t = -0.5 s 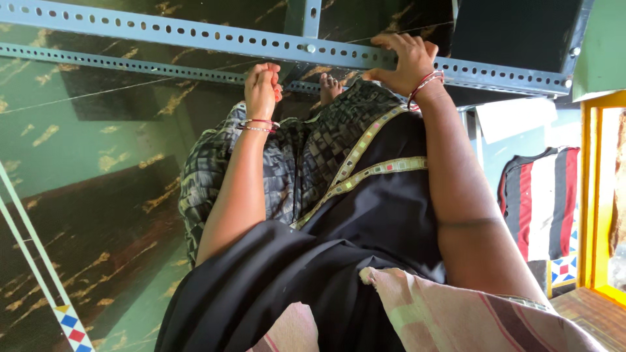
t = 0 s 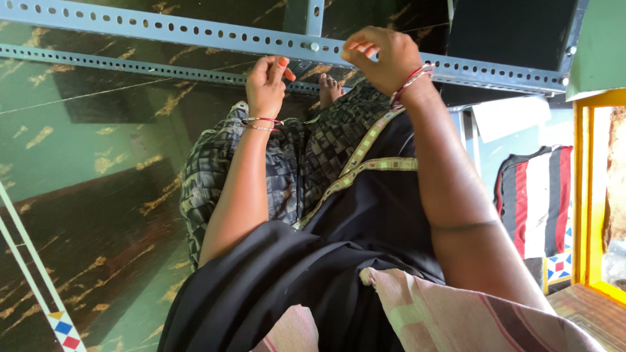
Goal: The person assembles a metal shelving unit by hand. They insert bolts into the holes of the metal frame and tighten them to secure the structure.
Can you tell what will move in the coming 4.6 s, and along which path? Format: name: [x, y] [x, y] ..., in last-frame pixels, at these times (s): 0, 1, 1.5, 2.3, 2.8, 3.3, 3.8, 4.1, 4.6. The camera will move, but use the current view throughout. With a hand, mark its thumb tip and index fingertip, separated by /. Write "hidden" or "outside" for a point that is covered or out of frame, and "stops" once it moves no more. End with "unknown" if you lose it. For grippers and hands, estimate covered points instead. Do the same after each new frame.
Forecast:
small silver bolt: hidden hidden hidden hidden hidden [268, 76] [280, 83] [285, 90] [289, 78]
small silver nuts and bolts: hidden hidden hidden hidden hidden [263, 54] [278, 60] [288, 66] [283, 68]
left hand: [282, 58]/[287, 65] [238, 43]/[255, 55] [224, 42]/[240, 52] [267, 48]/[274, 51] [275, 50]/[272, 39] [253, 48]/[267, 53] [266, 54]/[284, 57] [277, 58]/[294, 64] [276, 61]/[285, 66]
right hand: [346, 55]/[350, 47] [388, 46]/[371, 52] [370, 46]/[351, 56] [369, 39]/[355, 52] [371, 39]/[355, 53] [356, 43]/[344, 62] [283, 92]/[283, 74] [283, 97]/[285, 77] [290, 85]/[288, 69]

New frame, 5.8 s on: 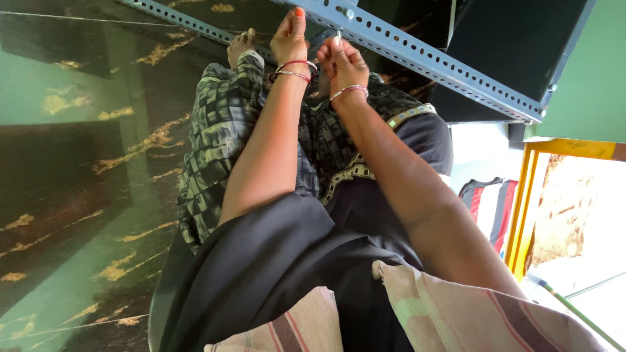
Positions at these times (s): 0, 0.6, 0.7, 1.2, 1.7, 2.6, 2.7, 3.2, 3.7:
left hand: [299, 8]/[301, 8] [289, 8]/[289, 5] [287, 8]/[288, 5] [279, 9]/[282, 4] [271, 1]/[279, 5] outside/[269, 5] outside/[269, 4] outside/[270, 16] [298, 16]/[294, 36]

